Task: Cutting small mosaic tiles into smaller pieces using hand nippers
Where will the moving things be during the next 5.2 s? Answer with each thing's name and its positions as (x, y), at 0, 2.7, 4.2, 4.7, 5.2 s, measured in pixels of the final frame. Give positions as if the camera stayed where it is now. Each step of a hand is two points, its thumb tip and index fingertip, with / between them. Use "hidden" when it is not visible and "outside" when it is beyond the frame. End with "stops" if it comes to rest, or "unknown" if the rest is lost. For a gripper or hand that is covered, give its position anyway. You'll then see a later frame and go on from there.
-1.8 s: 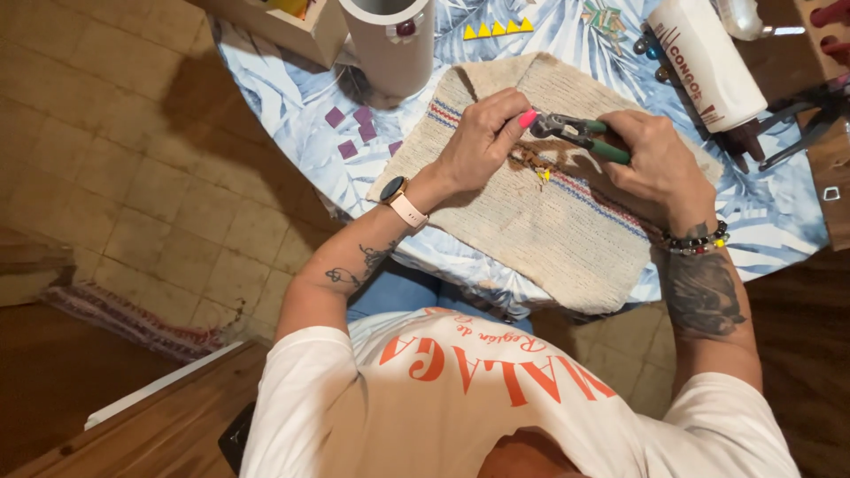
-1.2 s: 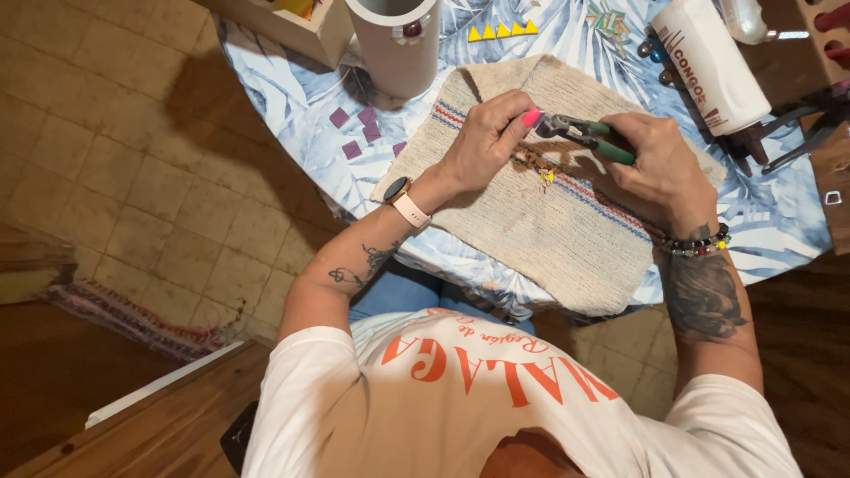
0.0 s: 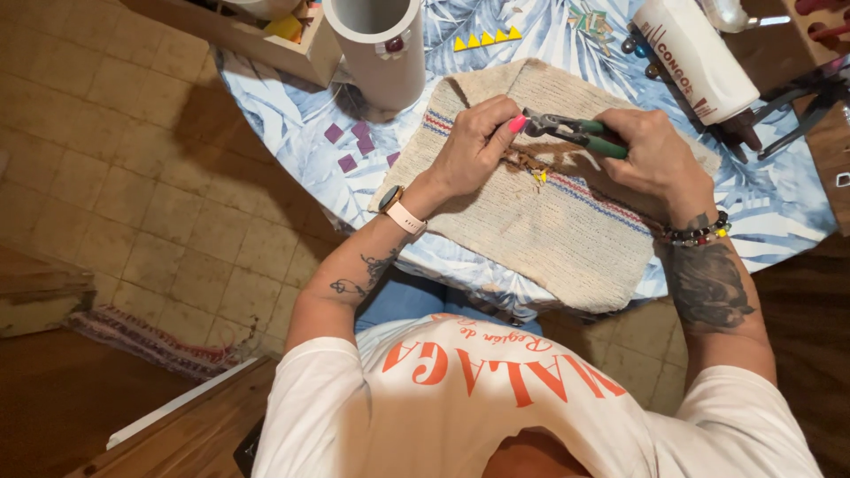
green-handled tile nippers: (575, 130) (659, 77) (652, 74) (654, 84) (626, 92)
purple triangular mosaic tile: (526, 118) hidden (543, 43) stops
purple square mosaic tile: (393, 159) hidden (482, 119) (588, 132) (577, 139)
left hand: (520, 117)/(508, 138) (527, 92)/(525, 67) (486, 132)/(477, 112) (592, 139)/(577, 122) (565, 148)/(583, 115)
right hand: (591, 144)/(595, 145) (656, 104)/(647, 96) (612, 118)/(611, 118) (597, 133)/(599, 122) (583, 135)/(585, 129)

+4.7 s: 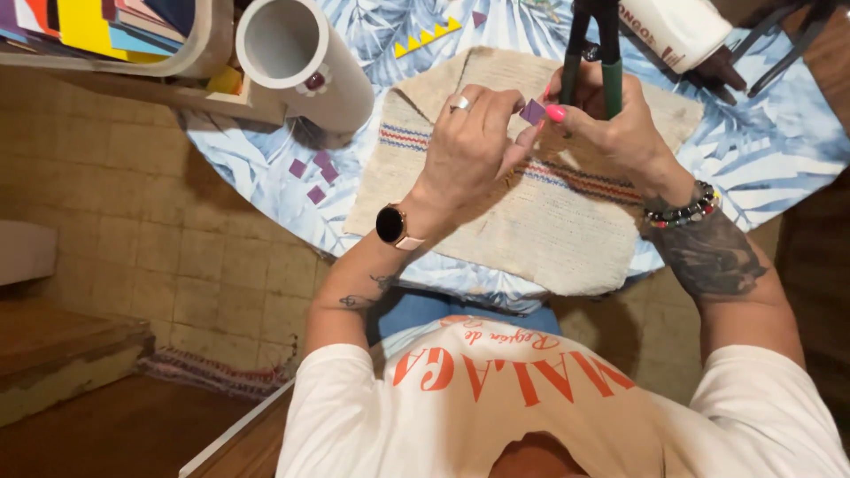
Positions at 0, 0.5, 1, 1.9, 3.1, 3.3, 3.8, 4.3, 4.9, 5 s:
green-handled tile nippers: (594, 42) (569, 56) (564, 77) (538, 101) (540, 105) (539, 106) (540, 106) (532, 118) (524, 123) (523, 123)
purple square mosaic tile: (533, 112) (527, 119) (468, 86) (474, 95) (478, 105) (476, 105) (477, 106) (469, 118) (458, 128) (458, 129)
left hand: (537, 119)/(517, 104) (517, 131)/(526, 93) (466, 96)/(463, 70) (468, 103)/(469, 83) (470, 113)/(472, 94) (469, 114)/(469, 94) (471, 115)/(470, 95) (452, 125)/(452, 117) (453, 131)/(447, 150) (452, 131)/(449, 149)
right hand: (544, 109)/(546, 96) (533, 112)/(537, 105) (563, 110)/(557, 97) (578, 126)/(562, 90) (580, 125)/(572, 111) (576, 126)/(569, 110) (580, 127)/(570, 110) (564, 137)/(561, 128) (549, 137)/(554, 127) (545, 139)/(554, 129)

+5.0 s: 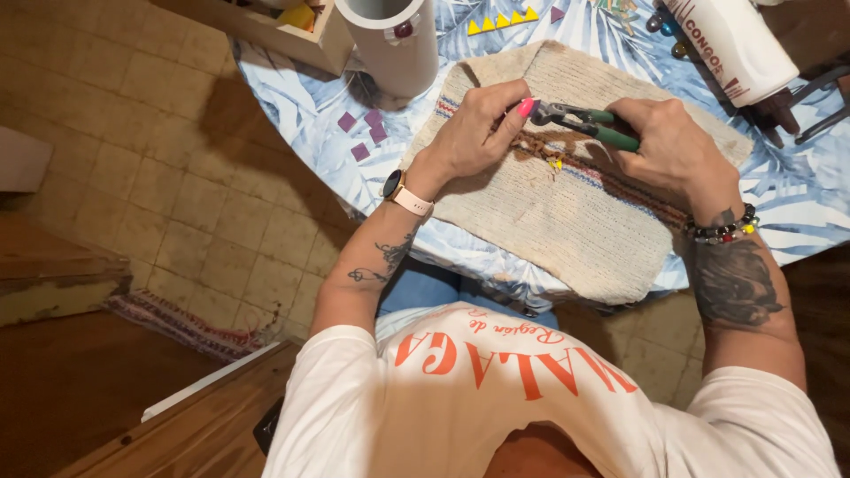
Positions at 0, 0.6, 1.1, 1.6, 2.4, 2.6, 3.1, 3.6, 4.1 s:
right hand: (600, 140)/(610, 133) (604, 137)/(605, 126) (605, 142)/(608, 128) (603, 135)/(611, 133) (612, 136)/(603, 110) (611, 135)/(604, 116) (616, 140)/(611, 129) (606, 132)/(604, 118) (608, 134)/(606, 113)

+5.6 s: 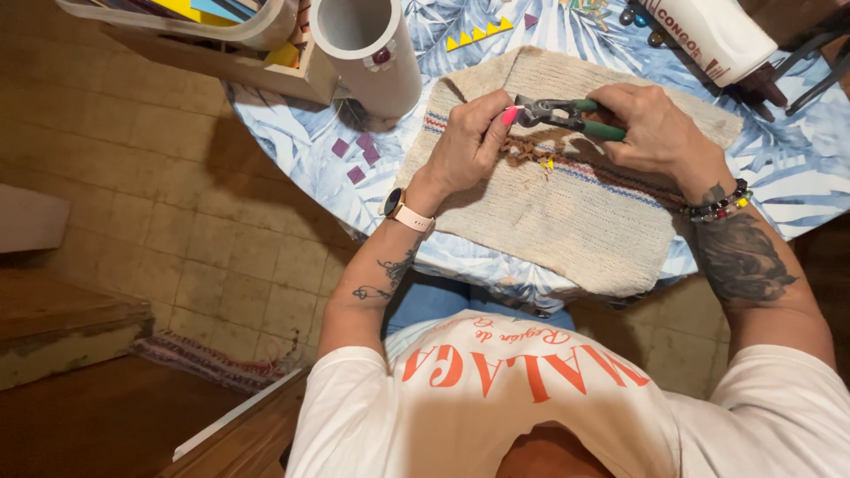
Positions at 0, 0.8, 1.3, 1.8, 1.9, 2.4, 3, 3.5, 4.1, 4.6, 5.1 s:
green-handled tile nippers: (567, 114) (604, 86) (576, 103) (578, 98) (575, 100) (550, 127) (566, 104) stops
purple square mosaic tile: (517, 110) (530, 103) (556, 123) (552, 121) (545, 120) (547, 121) (550, 121) (533, 107) (510, 89) (515, 95) (516, 98)
left hand: (513, 113)/(502, 131) (525, 107)/(531, 127) (555, 128)/(565, 131) (542, 118)/(556, 129) (538, 114)/(553, 131) (552, 133)/(563, 135) (544, 119)/(560, 134) (542, 128)/(541, 152) (498, 87)/(504, 108) (505, 90)/(503, 110) (510, 94)/(506, 113)
right hand: (597, 127)/(596, 121) (565, 130)/(581, 99) (544, 134)/(579, 90) (557, 125)/(583, 83) (547, 129)/(582, 86) (536, 141)/(568, 102) (540, 136)/(574, 91) (551, 145)/(561, 102) (586, 127)/(585, 106) (596, 132)/(592, 111) (598, 137)/(589, 106)

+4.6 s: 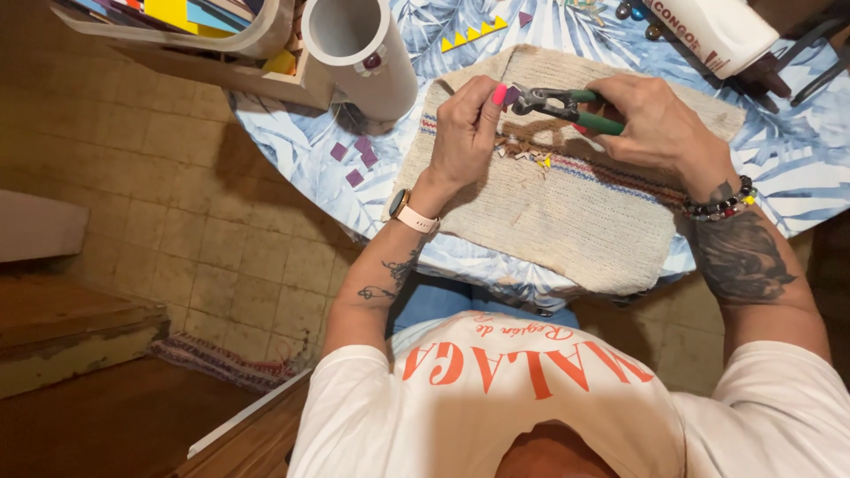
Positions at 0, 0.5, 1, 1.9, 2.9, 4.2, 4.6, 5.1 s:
left hand: (500, 91)/(500, 110) (506, 95)/(503, 113) (507, 97)/(506, 111) (507, 99)/(504, 114) (511, 107)/(506, 124) stops
right hand: (597, 129)/(593, 108) (601, 134)/(591, 103) (598, 132)/(591, 104) (604, 129)/(598, 114) (580, 131)/(600, 126) (587, 129)/(589, 101) (591, 125)/(593, 114) (591, 129)/(589, 107)

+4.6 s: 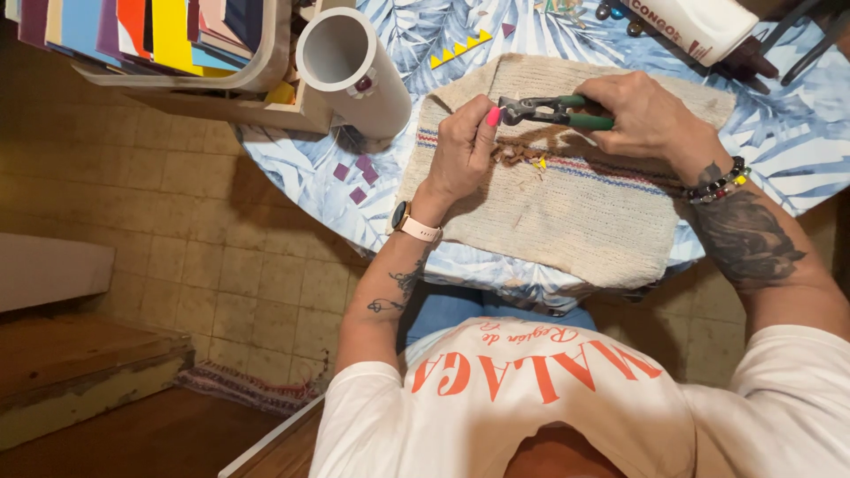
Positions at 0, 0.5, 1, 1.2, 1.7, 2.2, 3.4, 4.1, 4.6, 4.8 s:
green-handled tile nippers: (552, 110) (552, 111) (552, 111) (554, 112) (555, 111) (553, 111) (553, 111) (552, 112) (556, 110) (574, 79)
left hand: (495, 113)/(489, 133) (494, 113)/(490, 131) (495, 114)/(489, 133) (494, 114)/(488, 134) (493, 114)/(487, 134) (490, 114)/(484, 134) (490, 110)/(485, 129) (491, 112)/(490, 129) (488, 108)/(483, 132) (481, 102)/(484, 127)
right hand: (580, 123)/(581, 112) (580, 127)/(577, 106) (586, 126)/(580, 111) (586, 125)/(581, 113) (587, 124)/(581, 110) (588, 126)/(578, 108) (584, 126)/(581, 111) (585, 132)/(571, 100) (584, 122)/(581, 113) (590, 107)/(587, 103)

